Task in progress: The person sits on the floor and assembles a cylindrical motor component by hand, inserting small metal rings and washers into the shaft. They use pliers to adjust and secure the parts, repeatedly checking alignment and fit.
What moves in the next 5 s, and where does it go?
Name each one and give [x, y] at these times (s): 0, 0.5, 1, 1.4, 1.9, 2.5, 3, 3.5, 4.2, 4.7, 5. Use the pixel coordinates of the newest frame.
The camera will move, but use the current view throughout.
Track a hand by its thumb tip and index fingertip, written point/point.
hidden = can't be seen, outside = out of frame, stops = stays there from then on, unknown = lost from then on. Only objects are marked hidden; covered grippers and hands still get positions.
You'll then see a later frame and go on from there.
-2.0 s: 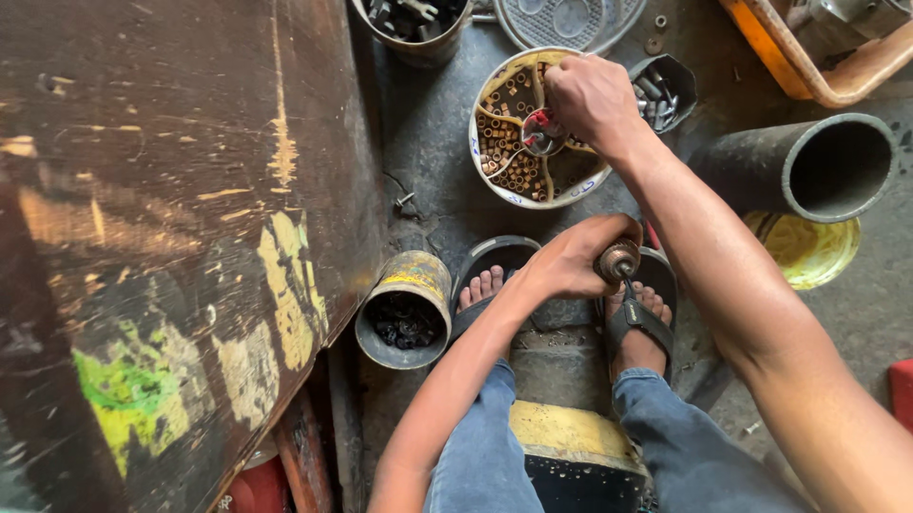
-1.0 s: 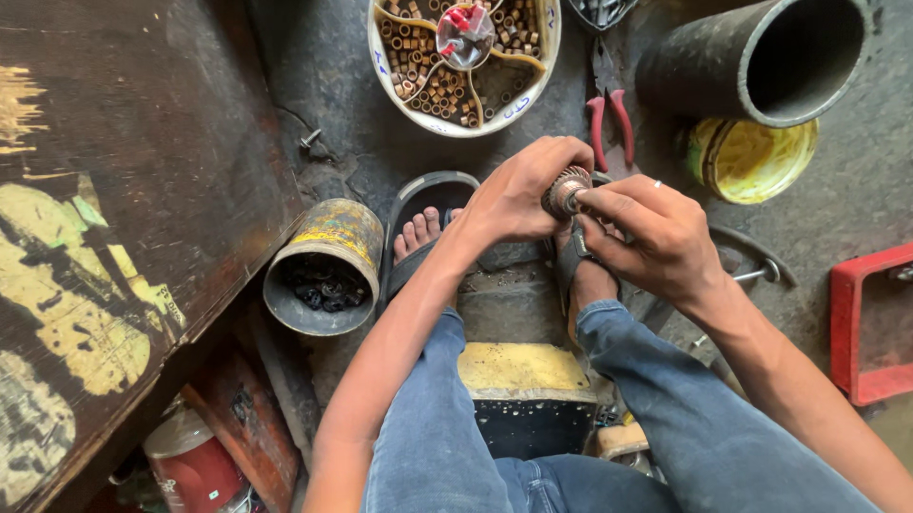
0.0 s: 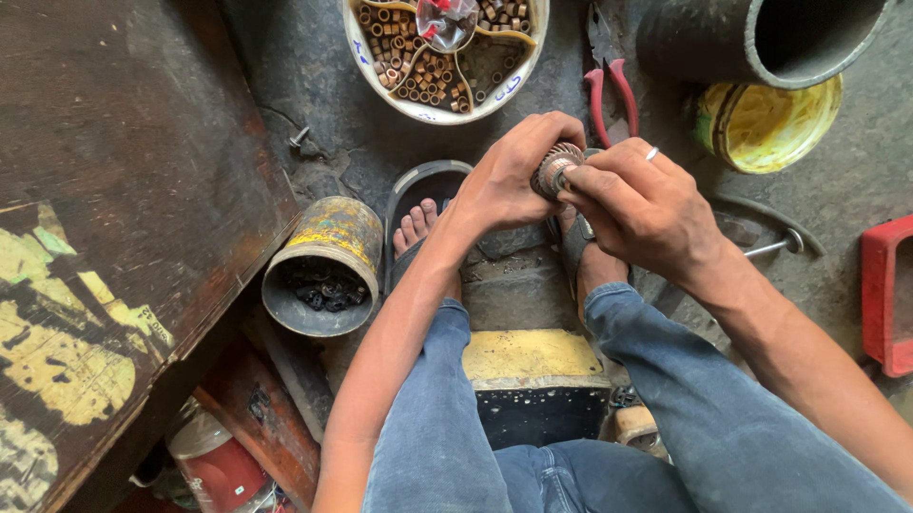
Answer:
cylindrical motor armature: [558, 170] [570, 172] [560, 150] [564, 159] [565, 159] [594, 166] [595, 165] [578, 153] [598, 176] [600, 175] [605, 187]
small copper bushing: hidden hidden [576, 153] [563, 168] hidden hidden hidden hidden [605, 189] hidden hidden
left hand: [576, 195]/[575, 145] [578, 193]/[590, 145] [568, 178]/[573, 122] [576, 182]/[580, 128] [580, 177]/[580, 128] [587, 185]/[601, 138] [598, 183]/[602, 137] [583, 171]/[587, 124] [609, 190]/[603, 144] [614, 199]/[605, 145] [614, 201]/[608, 158]
right hand: [570, 196]/[570, 173] [604, 205]/[594, 182] [605, 181]/[601, 150] [589, 184]/[586, 154] [581, 189]/[567, 153] [655, 184]/[617, 148] [641, 186]/[642, 172] [586, 179]/[620, 174] [608, 217]/[631, 181] [635, 208]/[648, 195] [624, 216]/[657, 208]

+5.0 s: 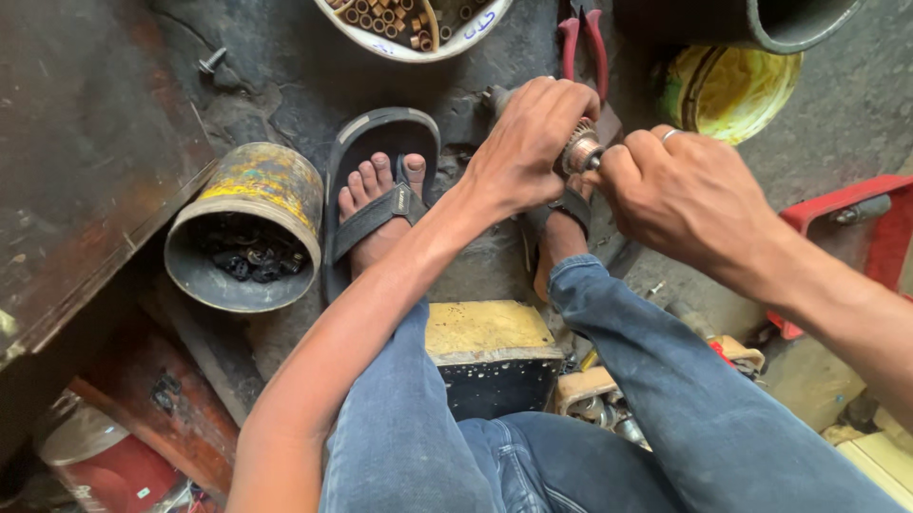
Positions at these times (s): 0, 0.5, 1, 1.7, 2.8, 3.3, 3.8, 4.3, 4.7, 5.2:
cylindrical motor armature: [578, 148] [578, 129] [554, 126] [528, 166] [550, 196] [545, 209] [544, 160] [534, 252] [550, 194] [545, 223]
red-handled pliers: [582, 26] [582, 26] [582, 26] [580, 33] [631, 180] [629, 198] [602, 166] [633, 237] [622, 198] [621, 209]
small copper bushing: hidden hidden [611, 60] [508, 44] stops
left hand: [584, 164]/[586, 115] [572, 136]/[585, 94] [556, 141]/[570, 87] [546, 190]/[569, 95] [573, 236]/[614, 149] [553, 257]/[597, 185] [550, 176]/[552, 111] [538, 317]/[583, 278] [553, 198]/[549, 140] [564, 251]/[567, 187]
right hand: [597, 180]/[632, 173] [596, 125]/[619, 166] [594, 66]/[607, 70] [570, 74]/[590, 55] [664, 212]/[651, 184] [644, 217]/[634, 167] [617, 198]/[613, 155] [649, 259]/[632, 204] [633, 224]/[625, 185] [630, 228]/[609, 177]

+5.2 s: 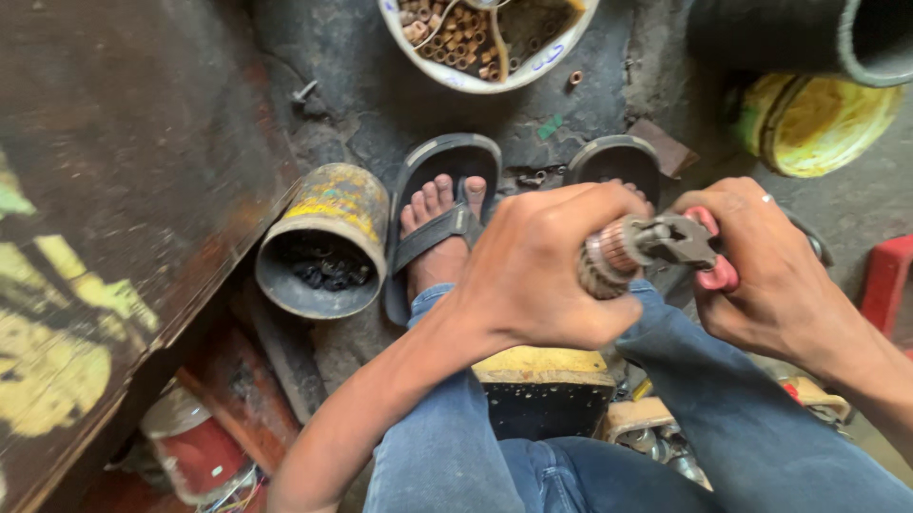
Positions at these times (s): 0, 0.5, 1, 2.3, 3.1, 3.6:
cylindrical motor armature: [609, 258] [602, 260] [597, 250] [585, 269] [606, 201] [574, 250]
red-handled pliers: [690, 245] [689, 246] [688, 242] [668, 263] [669, 215] [661, 247]
left hand: [628, 287]/[634, 224] [625, 289]/[663, 213] [624, 272]/[666, 184] [591, 323]/[615, 280] [606, 221]/[590, 178] [573, 311]/[604, 282]
right hand: [698, 262]/[678, 211] [708, 264]/[685, 194] [709, 259]/[684, 180] [683, 282]/[671, 244] [687, 241]/[673, 215] [680, 270]/[665, 230]

